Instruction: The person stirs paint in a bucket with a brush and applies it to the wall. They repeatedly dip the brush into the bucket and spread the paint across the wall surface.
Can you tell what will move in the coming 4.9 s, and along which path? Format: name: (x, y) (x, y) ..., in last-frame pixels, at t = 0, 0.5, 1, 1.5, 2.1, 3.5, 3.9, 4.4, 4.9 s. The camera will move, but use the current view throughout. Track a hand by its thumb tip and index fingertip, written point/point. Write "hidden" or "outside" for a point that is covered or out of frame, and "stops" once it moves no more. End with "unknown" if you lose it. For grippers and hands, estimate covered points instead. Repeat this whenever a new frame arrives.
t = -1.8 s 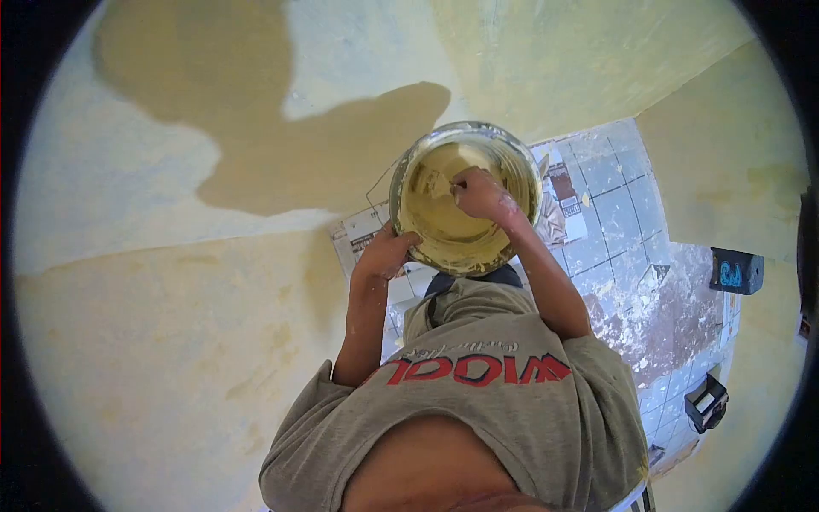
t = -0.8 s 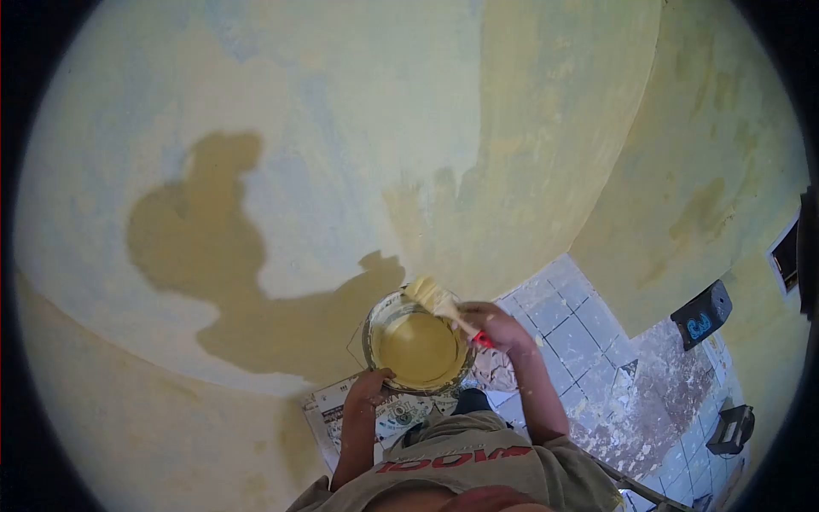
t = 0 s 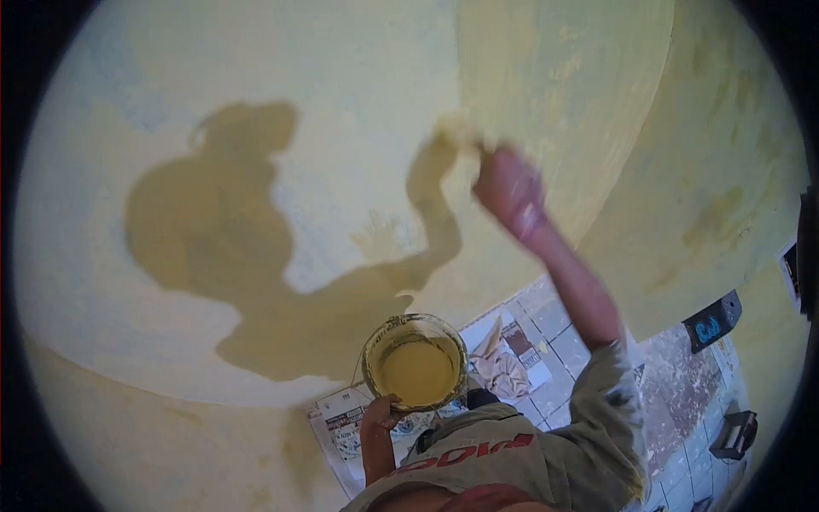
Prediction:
paintbrush with red-tipped handle: (470, 141) (476, 231) (492, 112) (454, 227) (409, 350) (451, 253) (441, 227) (427, 190) (412, 293)
right hand: (493, 170)/(487, 153) (490, 244)/(488, 231) (507, 154)/(502, 127) (495, 98)/(495, 95) (425, 353)/(426, 347) (457, 263)/(455, 242) (460, 81)/(456, 74) (436, 206)/(438, 204) (440, 293)/(434, 290)

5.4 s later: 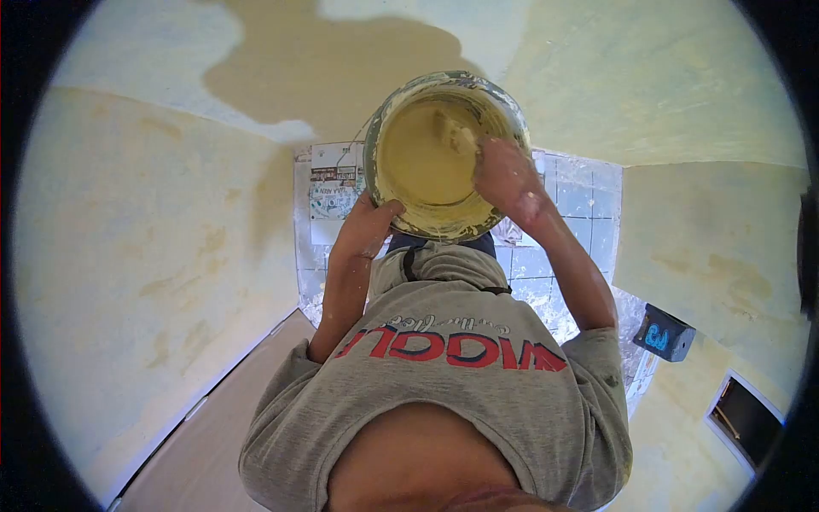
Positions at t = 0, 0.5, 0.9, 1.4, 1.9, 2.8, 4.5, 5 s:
paint bucket with wire handle: (448, 156) (447, 159) (447, 161) (442, 164) (442, 168) (456, 173) (431, 160) (494, 150)
paintbrush with red-tipped handle: (463, 141) (433, 158) (441, 134) (428, 173) (442, 162) (545, 192) outside hidden
left hand: (402, 207)/(397, 184) (397, 207)/(394, 185) (397, 212)/(395, 192) (390, 209)/(391, 187) (391, 211)/(392, 188) (408, 217)/(413, 206) (417, 206)/(412, 200) (492, 176)/(476, 166)
right hand: (488, 166)/(488, 156) (455, 162)/(452, 159) (453, 168)/(455, 158) (455, 182)/(443, 171) (472, 180)/(468, 167) (561, 219)/(554, 190) (641, 12)/(645, 6) unknown

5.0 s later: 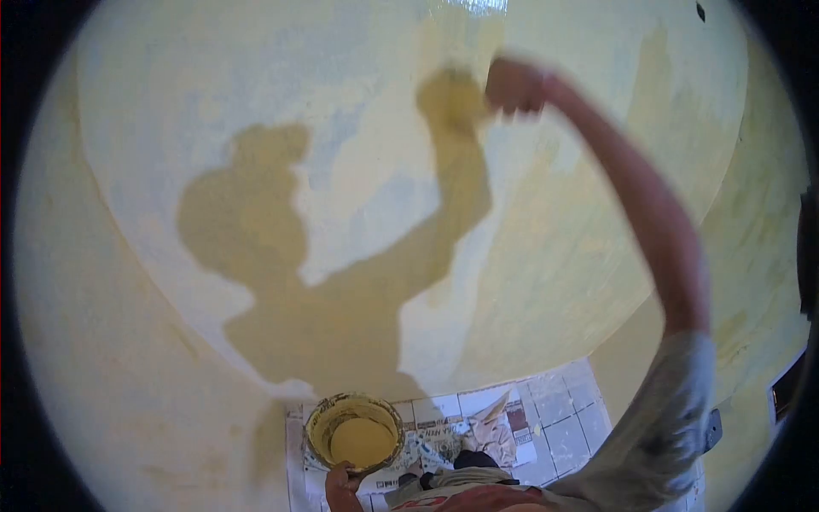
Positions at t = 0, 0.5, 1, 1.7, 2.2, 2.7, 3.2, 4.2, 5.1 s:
paint bucket with wire handle: (354, 435) (330, 437) (308, 438) (311, 448) (312, 453) (303, 459) (300, 466) (304, 466) hidden
paintbrush with red-tipped handle: (476, 105) (455, 263) (442, 334) (437, 291) (339, 6) (423, 284) hidden hidden hidden

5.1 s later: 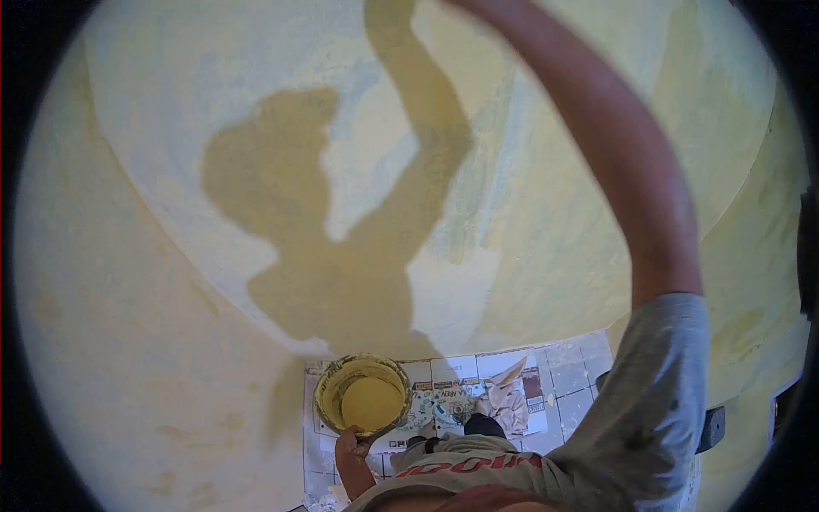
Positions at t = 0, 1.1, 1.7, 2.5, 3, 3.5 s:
paintbrush with red-tipped handle: hidden hidden (398, 321) (380, 369) (339, 379) (379, 376)

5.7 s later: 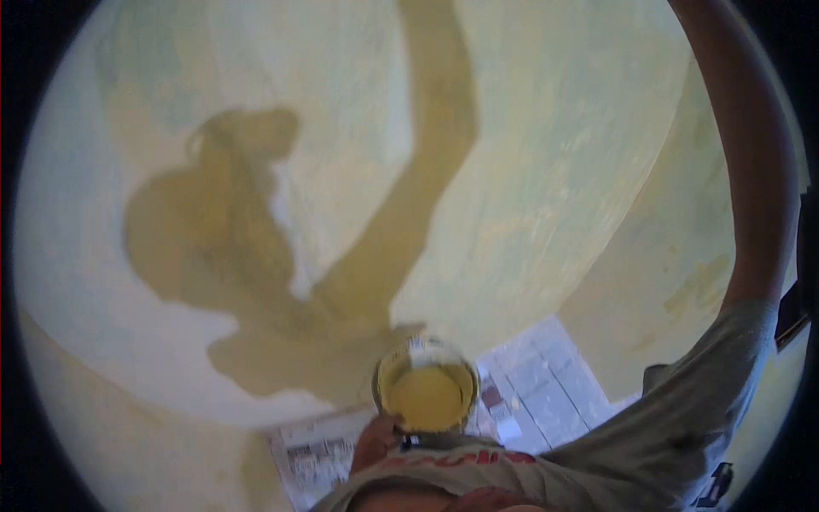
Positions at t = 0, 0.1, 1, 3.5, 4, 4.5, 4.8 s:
paintbrush with red-tipped handle: hidden hidden (412, 367) (531, 72) (516, 199) (492, 308) (447, 366)

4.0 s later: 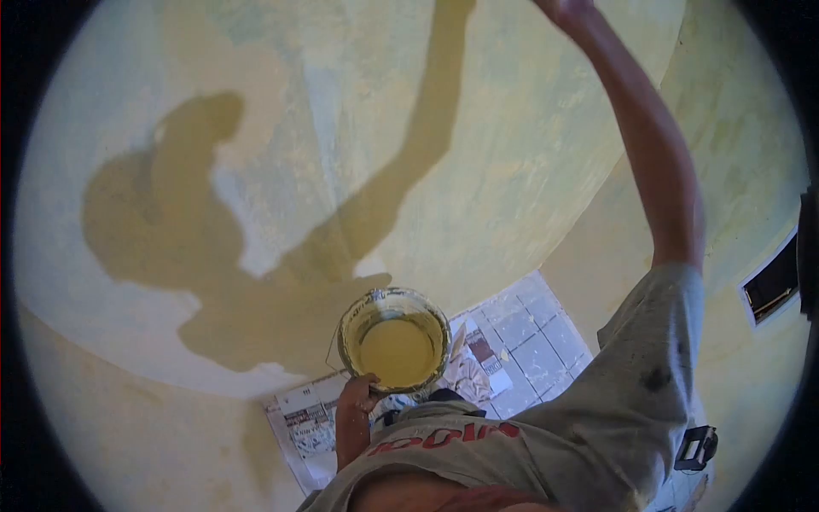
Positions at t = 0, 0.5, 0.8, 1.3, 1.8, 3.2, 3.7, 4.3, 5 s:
paint bucket with wire handle: (394, 340) (388, 336) (385, 334) (376, 342) (382, 342) (392, 338) stops
paintbrush with red-tipped handle: (470, 166) (455, 260) (420, 313) (399, 308) (393, 310) (376, 328) (387, 331) (436, 326) (440, 330)
left hand: (374, 375)/(377, 371) (370, 375)/(366, 364) (370, 377)/(362, 363) (369, 371)/(355, 353) (370, 374)/(363, 359) (373, 369)/(368, 362) (372, 372)/(365, 365) (372, 376)/(373, 367) (375, 368)/(373, 359)
right hand: outside (480, 278)/(474, 267) (449, 317)/(441, 311) (409, 324)/(410, 320) (399, 323)/(395, 316) (391, 324)/(380, 319) (404, 327)/(399, 316) (452, 329)/(452, 323) (460, 343)/(462, 338)

